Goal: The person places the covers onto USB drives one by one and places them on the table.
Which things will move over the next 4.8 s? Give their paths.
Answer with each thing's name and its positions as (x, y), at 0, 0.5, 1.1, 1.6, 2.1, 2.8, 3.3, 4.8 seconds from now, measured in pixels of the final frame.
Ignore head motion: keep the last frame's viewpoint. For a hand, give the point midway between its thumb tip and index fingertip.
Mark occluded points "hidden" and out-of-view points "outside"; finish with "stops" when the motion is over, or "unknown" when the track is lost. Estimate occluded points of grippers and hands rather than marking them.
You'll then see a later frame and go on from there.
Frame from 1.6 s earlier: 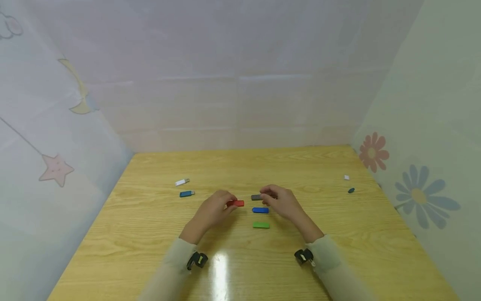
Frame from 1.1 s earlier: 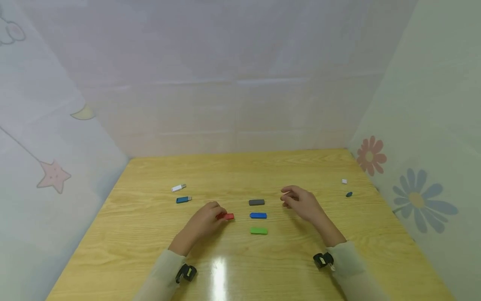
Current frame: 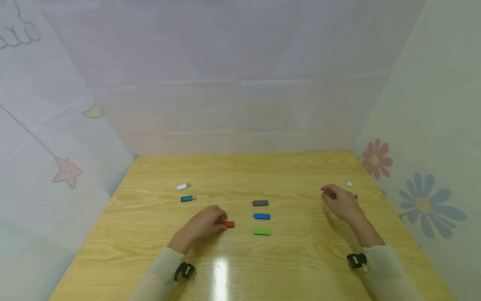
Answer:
teal USB drive: (188, 198) (188, 198) (188, 198) (188, 197) (189, 197) (189, 197) (189, 197) (200, 198)
teal USB cap: (356, 196) (356, 196) (356, 196) (355, 196) (355, 196) (354, 197) (354, 194) (336, 194)
left hand: (231, 225) (213, 208) (197, 199) (194, 200) (195, 201) (194, 201) (194, 201) (206, 201)
right hand: (327, 192) (338, 192) (350, 192) (357, 194) (359, 196) (361, 199) (360, 196) (337, 195)

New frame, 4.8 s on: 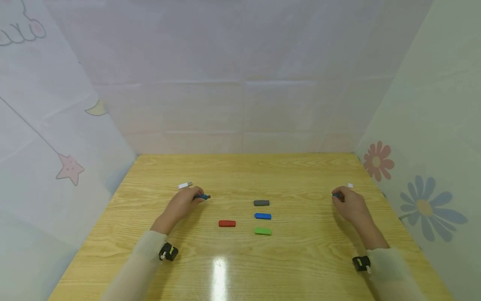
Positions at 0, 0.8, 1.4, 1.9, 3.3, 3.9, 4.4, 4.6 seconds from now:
teal USB drive: (202, 196) (211, 198) (219, 199) (226, 199) (241, 199) (248, 200) (251, 199) (252, 199)
teal USB cap: (337, 195) (321, 196) (309, 196) (301, 196) (283, 197) (274, 198) (270, 199) (268, 199)
left hand: (208, 200) (217, 203) (224, 203) (231, 203) (247, 203) (255, 203) (258, 204) (259, 203)
right hand: (338, 196) (324, 198) (313, 198) (306, 198) (287, 199) (278, 200) (273, 201) (272, 201)

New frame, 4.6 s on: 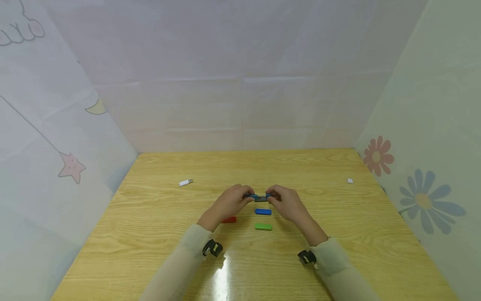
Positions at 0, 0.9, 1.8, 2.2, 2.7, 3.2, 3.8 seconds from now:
teal USB drive: (253, 196) (255, 196) (256, 196) (255, 196) (251, 197) (241, 200) (233, 208)
teal USB cap: (268, 195) (264, 196) (262, 196) (261, 196) (259, 197) (247, 200) (239, 209)
left hand: (259, 200) (262, 199) (263, 199) (262, 199) (257, 200) (245, 202) (238, 211)
right hand: (272, 197) (268, 199) (266, 197) (264, 198) (262, 198) (273, 193) (297, 190)

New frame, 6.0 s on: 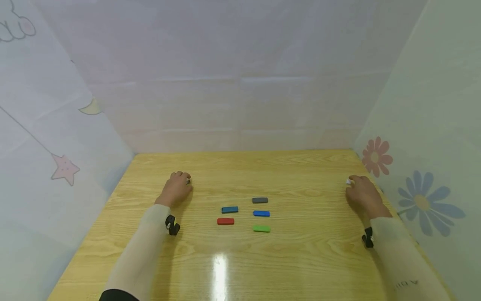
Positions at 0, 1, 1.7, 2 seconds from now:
white USB cap: (349, 181) hidden (344, 182) (338, 183)
right hand: (358, 184) (353, 182) (348, 181) (342, 182)

